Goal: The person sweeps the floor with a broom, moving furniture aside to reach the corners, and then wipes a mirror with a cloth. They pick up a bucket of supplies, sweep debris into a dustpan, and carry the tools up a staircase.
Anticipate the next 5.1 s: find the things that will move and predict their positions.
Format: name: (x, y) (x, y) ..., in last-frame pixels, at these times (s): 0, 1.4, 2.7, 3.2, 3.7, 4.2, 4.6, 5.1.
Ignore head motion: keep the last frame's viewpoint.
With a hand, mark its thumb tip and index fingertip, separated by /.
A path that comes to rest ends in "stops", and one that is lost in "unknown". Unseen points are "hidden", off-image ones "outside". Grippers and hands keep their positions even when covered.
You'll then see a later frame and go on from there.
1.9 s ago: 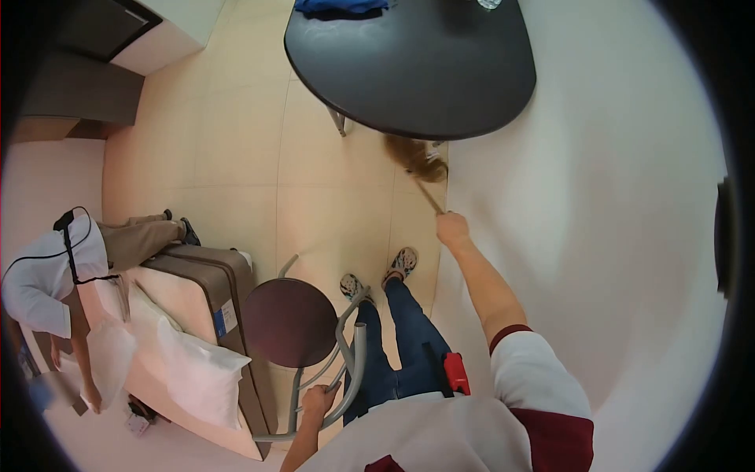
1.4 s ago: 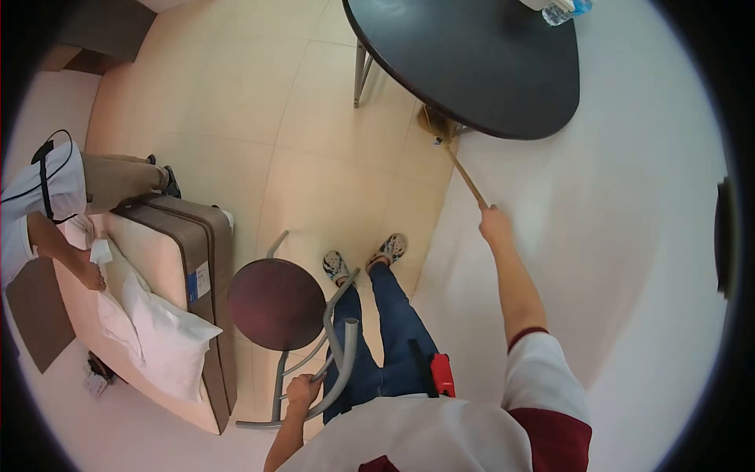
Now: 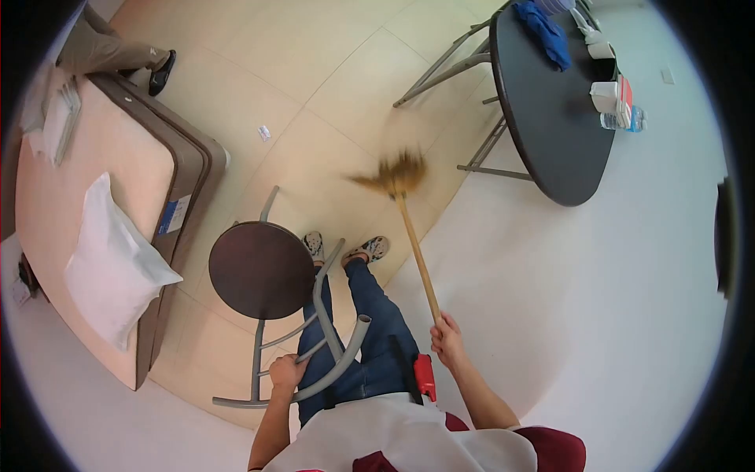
straw broom with wooden handle: (407, 222) (319, 205) (340, 114) (401, 151) (441, 188) (496, 196) (478, 279) (414, 434)
metal chair with round dark seat: (274, 295) (280, 290) (282, 287) (268, 293) (268, 292) (283, 267) (318, 243) (345, 262)
left hand: (309, 359)/(298, 364) (309, 359)/(299, 361) (307, 359)/(299, 360) (308, 361)/(293, 363) (303, 355)/(290, 362) (321, 354)/(298, 363) (318, 388)/(288, 381) outside/(258, 448)
right hand: (438, 311)/(434, 306) (379, 270)/(374, 270) (391, 138)/(393, 134) (455, 188)/(453, 179) (472, 238)/(467, 237) (485, 282)/(477, 278) (452, 347)/(443, 344) outside

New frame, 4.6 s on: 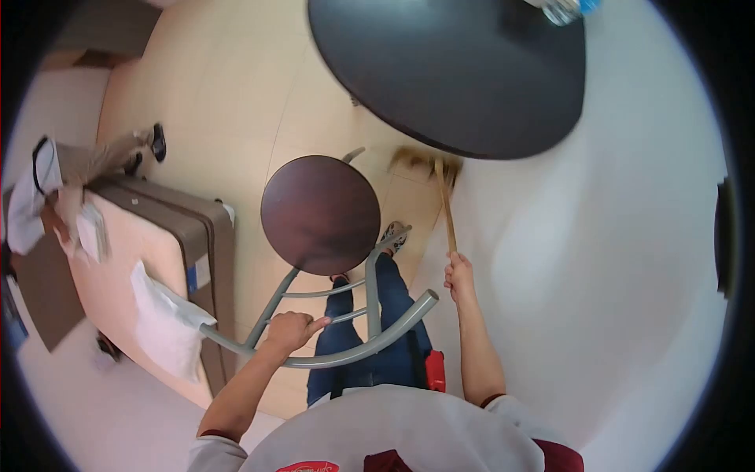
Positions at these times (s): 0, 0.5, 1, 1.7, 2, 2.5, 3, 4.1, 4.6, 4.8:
straw broom with wooden handle: (444, 191) (443, 356) (377, 459) (310, 441) (319, 444) (313, 365) (166, 150) (135, 141) (217, 2) (136, 51)
metal chair with round dark seat: (322, 242) (340, 239) (348, 248) (395, 242) (415, 201) (398, 112) stops
left hand: (329, 331)/(307, 339) (314, 421)/(278, 396) (296, 433)/(260, 383) (356, 417)/(423, 371) (393, 365)/(433, 320) (261, 367)/(269, 341) (79, 254)/(80, 250) (117, 243)/(122, 241) (134, 194)/(147, 203) (128, 170)/(143, 177)
right hand: (455, 264)/(448, 266) (408, 450)/(416, 442) outside outside outside (299, 402)/(298, 405) (152, 207)/(154, 213) (157, 132)/(162, 133) outside (164, 11)/(165, 15)

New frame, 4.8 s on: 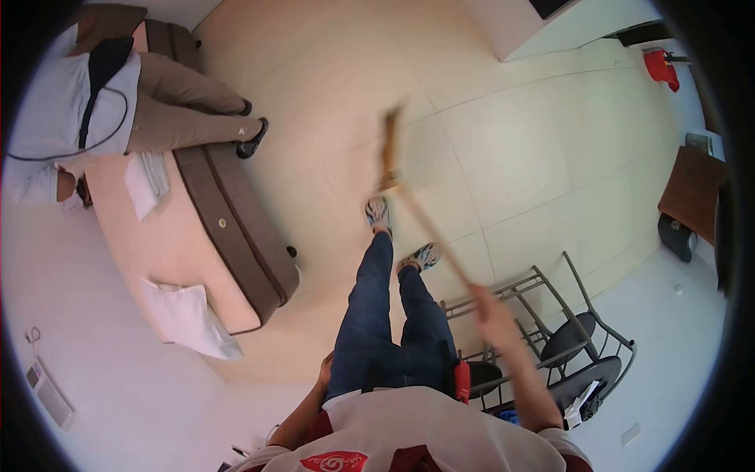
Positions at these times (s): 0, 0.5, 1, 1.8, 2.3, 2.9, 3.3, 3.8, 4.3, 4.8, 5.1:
straw broom with wooden handle: (409, 203) (428, 126) (400, 88) (522, 85) outside (212, 11) outside outside outside outside outside
left hand: (339, 355)/(344, 352) (314, 290)/(323, 295) (323, 270)/(329, 276) (323, 128)/(334, 145) (320, 51)/(294, 54) (280, 22)/(264, 32) (282, 16)/(269, 26) outside/(269, 7) outside/(267, 1) outside outside/(213, 2)
right hand: (477, 301)/(475, 284) (473, 189)/(466, 176) (453, 179)/(449, 156) (550, 117)/(552, 121) outside (242, 3)/(239, 5) outside outside outside outside outside

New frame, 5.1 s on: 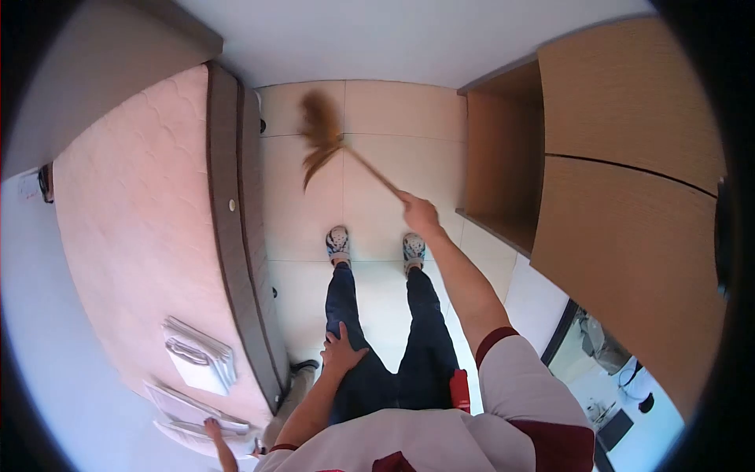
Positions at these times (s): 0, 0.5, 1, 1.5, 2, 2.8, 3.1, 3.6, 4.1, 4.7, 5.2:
straw broom with wooden handle: (356, 157) (404, 234) (431, 282) (420, 302) (472, 370) (502, 388) (510, 360) (484, 399) (327, 316) (316, 312) (452, 415)
left hand: (367, 350)/(339, 323) (340, 343)/(320, 309) (344, 339)/(331, 303) (339, 335)/(336, 306) (341, 334)/(321, 320) (449, 372)/(455, 340) (481, 334)/(471, 320) (494, 316)/(490, 313) (489, 323)/(488, 313) (485, 358)/(488, 340) (508, 366)/(507, 353)
right hand: (408, 209)/(402, 199) (419, 327)/(424, 314) (433, 342)/(433, 330) (402, 378)/(408, 362) (446, 395)/(448, 389) (479, 399)/(480, 394) (471, 397)/(474, 389) (456, 401)/(453, 399) (277, 306)/(269, 297) (307, 323)/(307, 323) (446, 417)/(444, 412)

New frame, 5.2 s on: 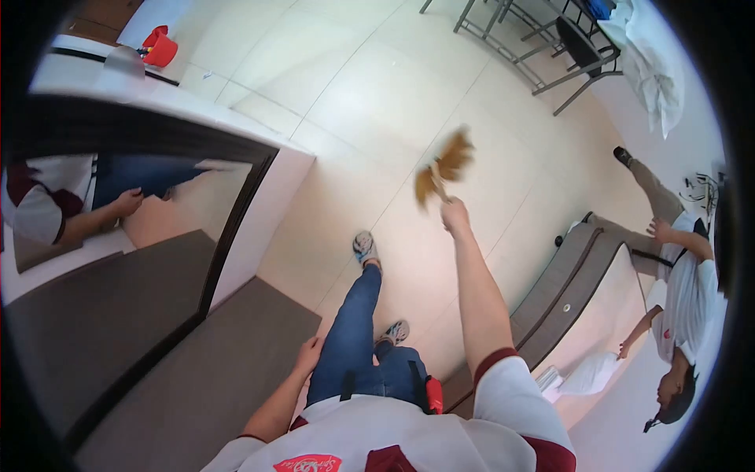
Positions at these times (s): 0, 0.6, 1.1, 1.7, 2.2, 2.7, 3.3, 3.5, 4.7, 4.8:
straw broom with wooden handle: (439, 183) (386, 141) (441, 102) (465, 54) outside (360, 19) (343, 23) (358, 72) (405, 41) (336, 11)
left hand: (322, 339)/(321, 340) (318, 330)/(327, 335) (337, 264)/(348, 268) (314, 104)/(318, 119) (294, 94)/(298, 108) (304, 106)/(311, 119) (413, 229)/(423, 239) (397, 192)/(404, 208) (281, 87)/(292, 97) (272, 84)/(283, 95)
right hand: (447, 208)/(446, 204) (410, 162)/(406, 165) (508, 188)/(504, 181) (466, 59)/(476, 71) outside (386, 20)/(389, 24) (427, 8)/(424, 12) (410, 50)/(406, 56) (423, 44)/(428, 47) (350, 11)/(355, 12)

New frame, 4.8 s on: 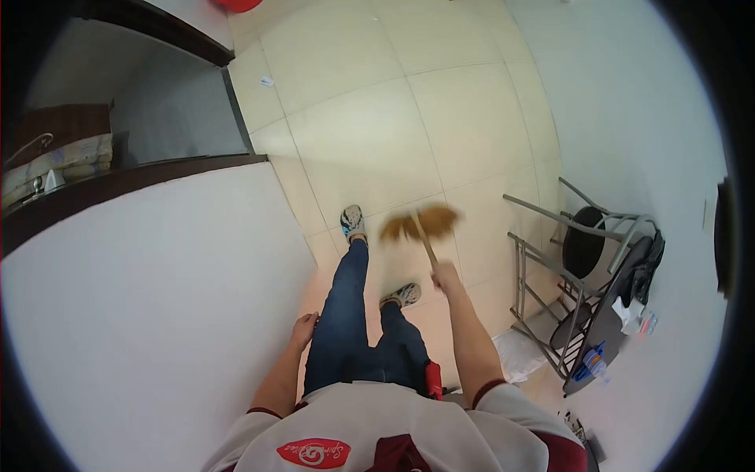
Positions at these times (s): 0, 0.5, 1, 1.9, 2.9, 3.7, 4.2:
straw broom with wooden handle: (423, 237) (419, 143) (477, 302) (572, 167) (570, 90) (584, 47) (548, 24)
left hand: (316, 312)/(320, 318) (304, 301)/(308, 309) (303, 275)/(305, 283) (403, 185)/(397, 196) (456, 106)/(447, 119) (505, 142)/(493, 154) (499, 123)/(491, 135)
right hand: (432, 261)/(433, 273) (449, 264)/(444, 265) (470, 329)/(467, 335) (558, 241)/(569, 227) (595, 163)/(595, 156) (600, 83)/(597, 79) (603, 77)/(599, 73)

